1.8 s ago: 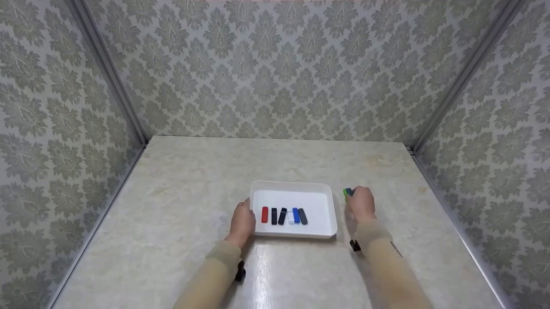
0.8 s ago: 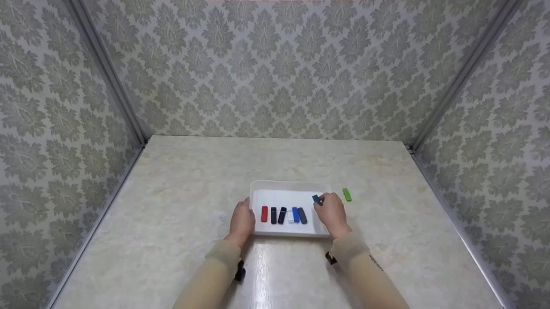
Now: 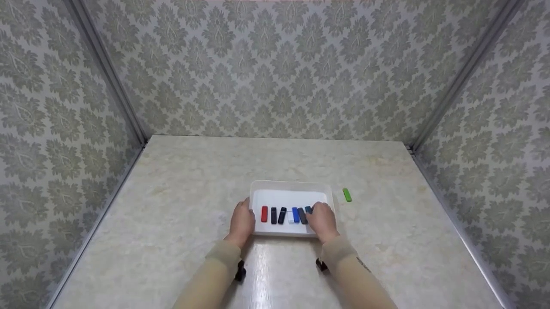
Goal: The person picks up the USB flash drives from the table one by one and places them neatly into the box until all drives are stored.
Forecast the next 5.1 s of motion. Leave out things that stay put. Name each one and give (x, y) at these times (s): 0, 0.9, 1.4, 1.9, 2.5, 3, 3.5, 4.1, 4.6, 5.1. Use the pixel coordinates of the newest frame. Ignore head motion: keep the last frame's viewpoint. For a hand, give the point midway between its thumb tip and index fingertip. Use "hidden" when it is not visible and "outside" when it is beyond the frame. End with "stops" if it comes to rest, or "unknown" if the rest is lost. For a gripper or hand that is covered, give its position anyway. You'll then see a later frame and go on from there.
right hand: (304, 212) (304, 213) (304, 213) (304, 211) (306, 203) (320, 190) (337, 180) (344, 185) (341, 194) (341, 193)

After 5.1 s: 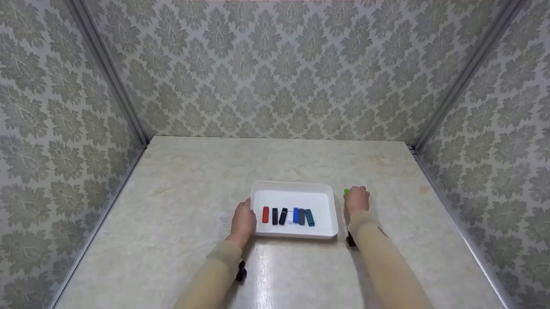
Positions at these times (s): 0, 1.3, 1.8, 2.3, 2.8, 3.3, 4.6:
green USB flash drive: (347, 193) (348, 193) (344, 192) (334, 194) (318, 205) (314, 211) (312, 214)
right hand: (342, 194) (344, 192) (339, 192) (328, 193) (312, 204) (311, 212) (311, 212)

